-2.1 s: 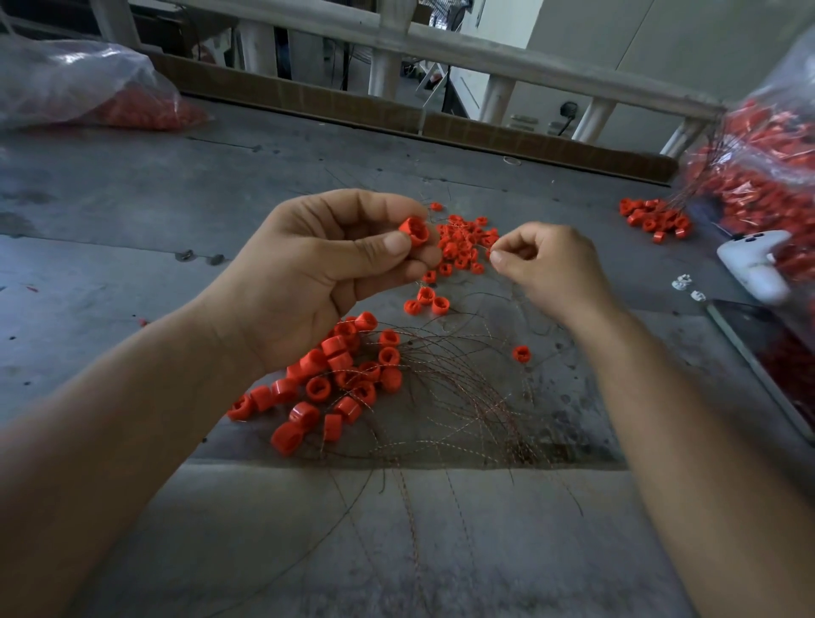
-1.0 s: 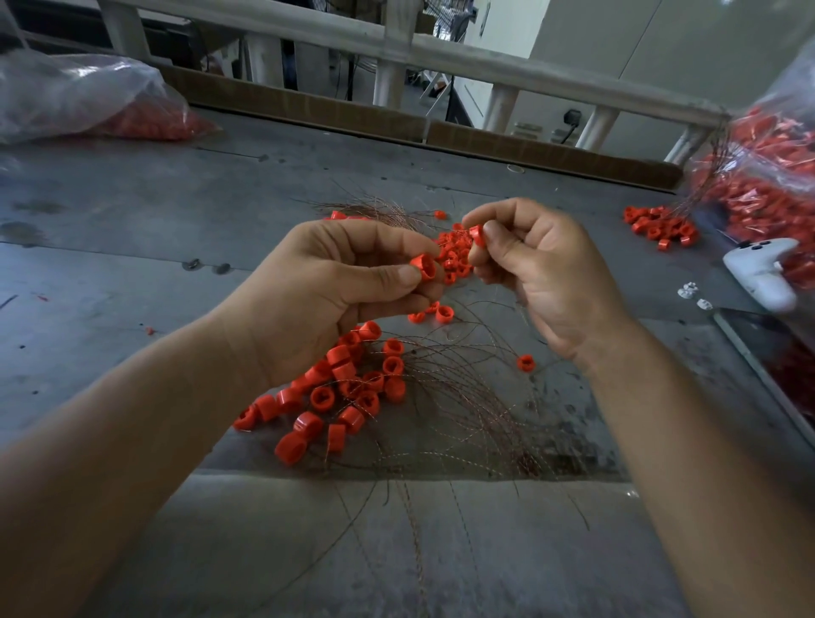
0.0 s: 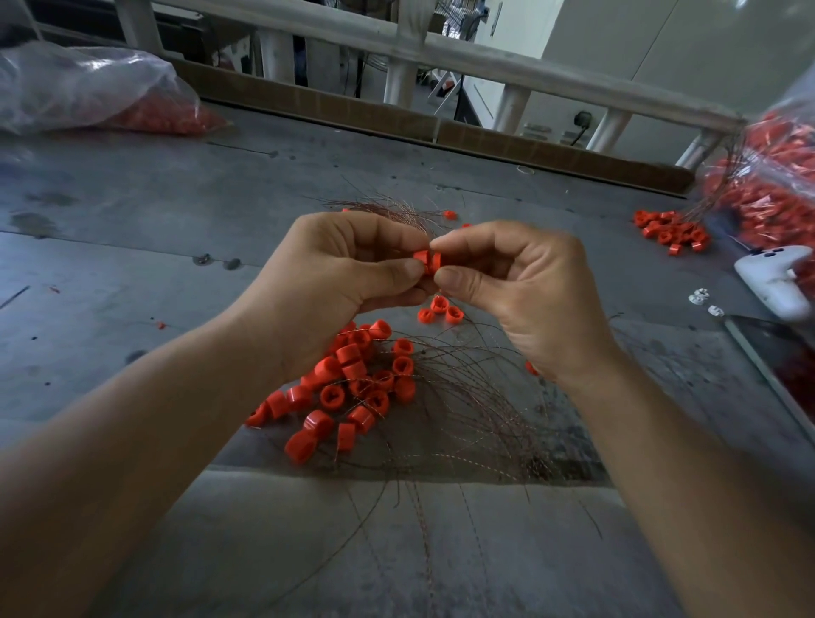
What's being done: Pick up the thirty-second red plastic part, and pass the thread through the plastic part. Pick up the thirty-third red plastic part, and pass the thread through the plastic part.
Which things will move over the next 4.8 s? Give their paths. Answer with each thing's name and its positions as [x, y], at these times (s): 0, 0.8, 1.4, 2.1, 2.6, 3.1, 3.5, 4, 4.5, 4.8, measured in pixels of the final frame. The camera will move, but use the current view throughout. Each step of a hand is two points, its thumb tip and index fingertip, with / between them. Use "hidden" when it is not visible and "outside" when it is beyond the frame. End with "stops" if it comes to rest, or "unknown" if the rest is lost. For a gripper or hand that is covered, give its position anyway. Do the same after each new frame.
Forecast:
red plastic cap with thread: [423, 261] [429, 280] [436, 279] hidden hidden [398, 226] [366, 230] hidden hidden hidden
small red plastic insert: [436, 261] [434, 280] [438, 279] hidden hidden hidden hidden hidden hidden hidden
left hand: [422, 279]/[435, 252] [433, 300]/[452, 289] [428, 299]/[448, 283] [453, 305]/[467, 222] [440, 282]/[453, 249] [391, 238]/[416, 248] [367, 232]/[374, 235] [322, 245]/[359, 226] [351, 270]/[361, 262] [343, 265]/[352, 265]
right hand: [429, 276]/[428, 243] [424, 288]/[423, 247] [423, 289]/[423, 259] [407, 296]/[416, 298] [405, 311]/[407, 259] [437, 272]/[439, 284] [440, 281]/[439, 292] [421, 344]/[422, 351] [481, 253]/[482, 267] [482, 252]/[481, 268]

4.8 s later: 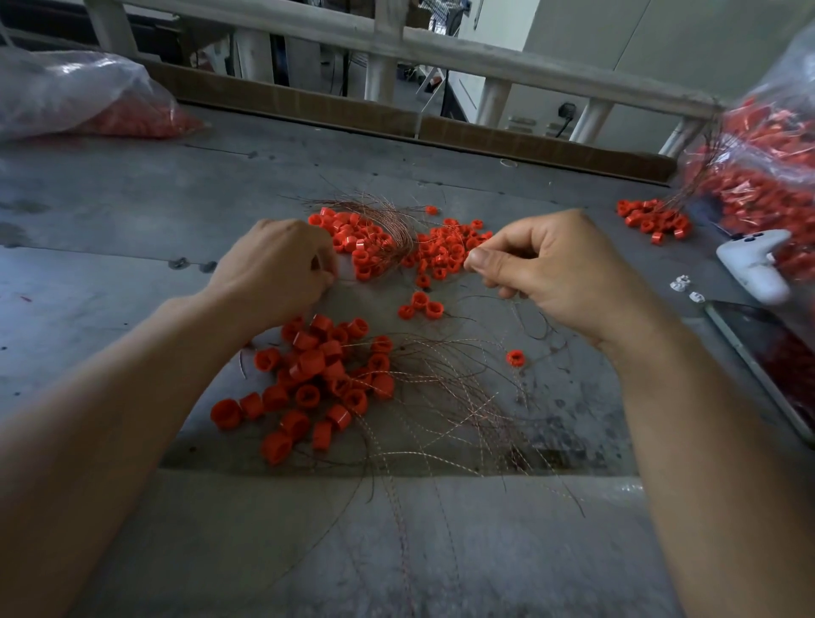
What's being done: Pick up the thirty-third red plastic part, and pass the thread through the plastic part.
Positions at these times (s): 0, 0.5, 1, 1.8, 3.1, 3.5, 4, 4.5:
red plastic cap with thread: hidden hidden hidden hidden [362, 255] [391, 243] [376, 228] [403, 246]
left hand: [326, 266]/[335, 266] [359, 270]/[362, 259] [354, 258]/[361, 244] [361, 263]/[378, 248] [366, 259]/[387, 243] [399, 253]/[424, 190] [389, 248]/[394, 218] [399, 271]/[416, 228]
right hand: [460, 248]/[461, 264] [459, 249]/[462, 267] [474, 240]/[479, 257] [461, 248]/[463, 265] [378, 282]/[377, 241] [404, 234]/[400, 222] [557, 139]/[573, 127] [424, 239]/[427, 245]

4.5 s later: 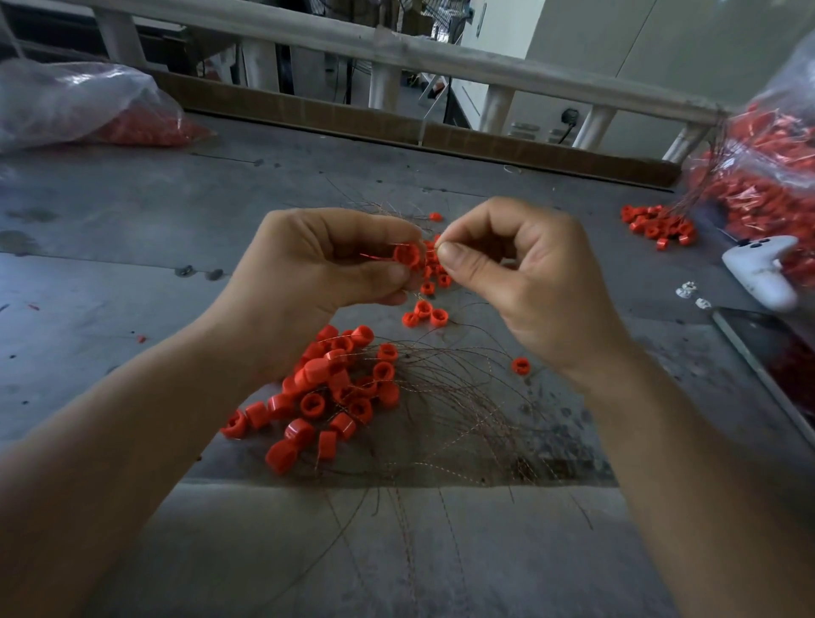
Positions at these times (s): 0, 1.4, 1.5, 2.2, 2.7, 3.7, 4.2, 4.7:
red plastic cap with thread: [407, 255] [417, 247] [418, 249] [416, 252] [420, 265] [410, 274] [401, 268] [399, 269]
small red plastic insert: [423, 308] [423, 308] [423, 308] [423, 308] [429, 293] [440, 261] [439, 255] [418, 268]
left hand: [404, 280]/[421, 236] [403, 276]/[435, 241] [402, 279]/[437, 239] [406, 280]/[435, 252] [406, 287]/[437, 265] [399, 294]/[430, 275] [396, 287]/[411, 265] [398, 288]/[412, 264]
right hand: [428, 247]/[432, 253] [436, 256]/[441, 269] [436, 257]/[442, 269] [454, 243]/[450, 253] [409, 314]/[441, 317] [438, 271]/[441, 262] [425, 269]/[423, 242] [405, 287]/[405, 251]

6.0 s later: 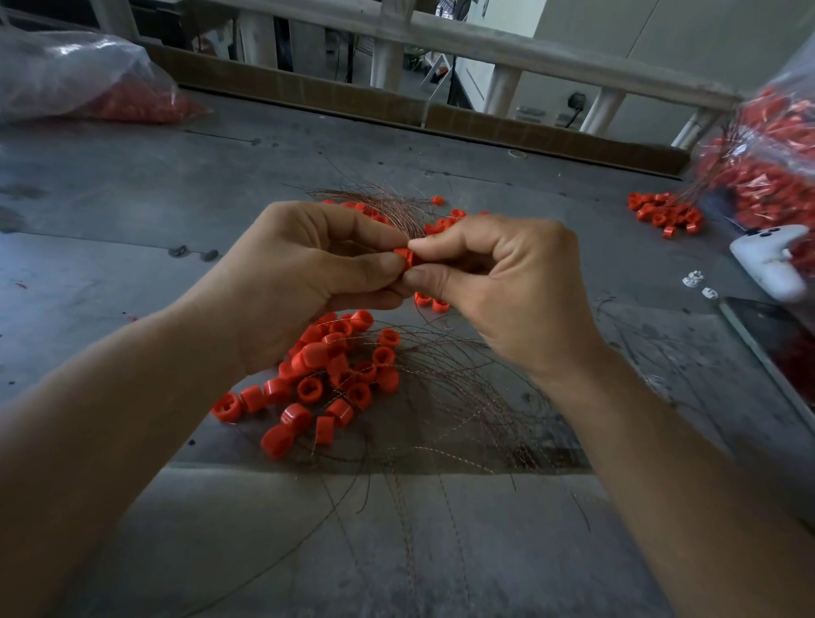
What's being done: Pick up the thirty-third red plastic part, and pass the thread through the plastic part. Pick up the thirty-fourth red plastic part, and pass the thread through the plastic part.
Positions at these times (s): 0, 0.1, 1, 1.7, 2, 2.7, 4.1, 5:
red plastic cap with thread: [402, 257] [404, 256] [411, 270] hidden hidden [352, 220] hidden hidden
left hand: [396, 273]/[413, 254] [396, 271]/[415, 256] [410, 301]/[416, 258] [433, 281]/[442, 198] [431, 281]/[431, 217] [336, 221]/[359, 203] [352, 266]/[362, 252] [360, 233]/[353, 247]
right hand: [397, 272]/[400, 238] [400, 268]/[402, 232] [397, 278]/[376, 214] [382, 275]/[396, 274] [374, 286]/[377, 224] [422, 246]/[419, 249] [472, 199]/[473, 220] [467, 209]/[466, 226]

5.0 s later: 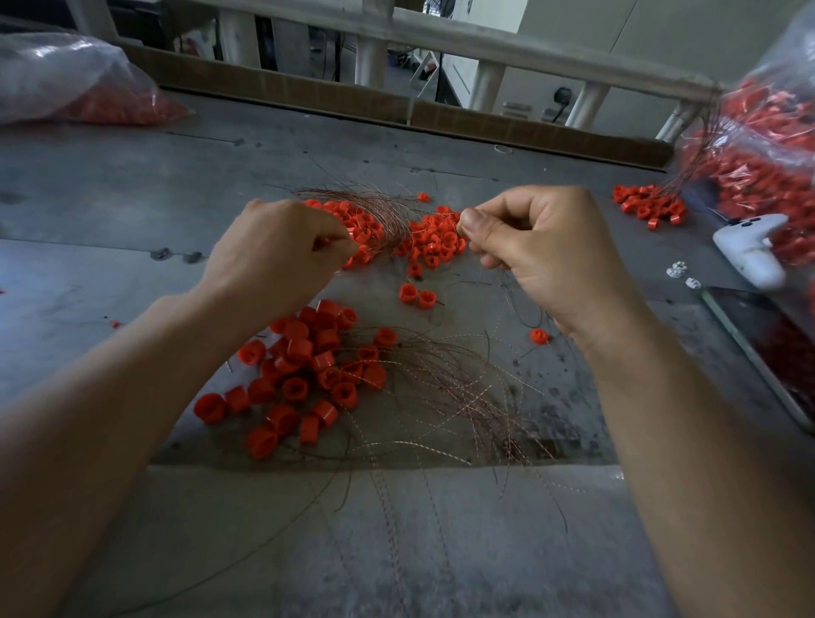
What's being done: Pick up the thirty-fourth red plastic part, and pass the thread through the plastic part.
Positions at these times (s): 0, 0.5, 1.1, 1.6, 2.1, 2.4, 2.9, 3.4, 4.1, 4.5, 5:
red plastic cap with thread: hidden hidden [306, 198] [347, 226] [367, 243] [375, 239] [394, 249] [403, 247] [405, 247] [402, 243] [409, 241]
left hand: [349, 234]/[342, 249] [366, 245]/[377, 237] [332, 179]/[343, 173] [394, 213]/[409, 176] [402, 269]/[407, 226] [398, 266]/[420, 237] [402, 275]/[419, 227] [397, 276]/[437, 231] [390, 275]/[432, 235] [390, 269]/[430, 235] [398, 261]/[432, 240]
right hand: [454, 209]/[453, 226] [450, 212]/[451, 229] [439, 233]/[443, 252] [391, 246]/[380, 219] [602, 93]/[602, 75] [556, 125]/[567, 106] [417, 245]/[417, 240] [415, 257]/[411, 256] [419, 257]/[420, 258] [428, 255]/[412, 245] [411, 281]/[435, 249]

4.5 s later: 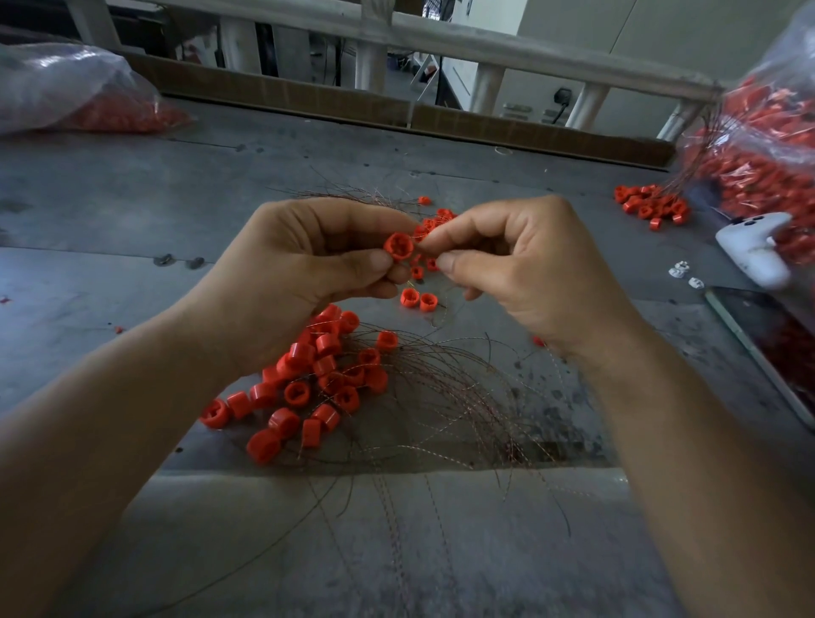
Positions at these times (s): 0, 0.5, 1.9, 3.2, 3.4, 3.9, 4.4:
red plastic cap with thread: [399, 246] [405, 244] [393, 241] [386, 253] [382, 251] [386, 251] [391, 257]
small red plastic insert: hidden hidden [441, 256] [404, 247] [395, 253] [398, 249] [399, 257]
left hand: [386, 272]/[426, 237] [394, 264]/[428, 243] [378, 262]/[416, 244] [384, 269]/[400, 243] [384, 269]/[399, 242] [389, 269]/[405, 240] [392, 276]/[407, 243]
right hand: [426, 257]/[409, 247] [408, 284]/[431, 251] [425, 263]/[425, 247] [388, 260]/[390, 216] [384, 270]/[386, 205] [392, 260]/[393, 201] [395, 268]/[398, 229]

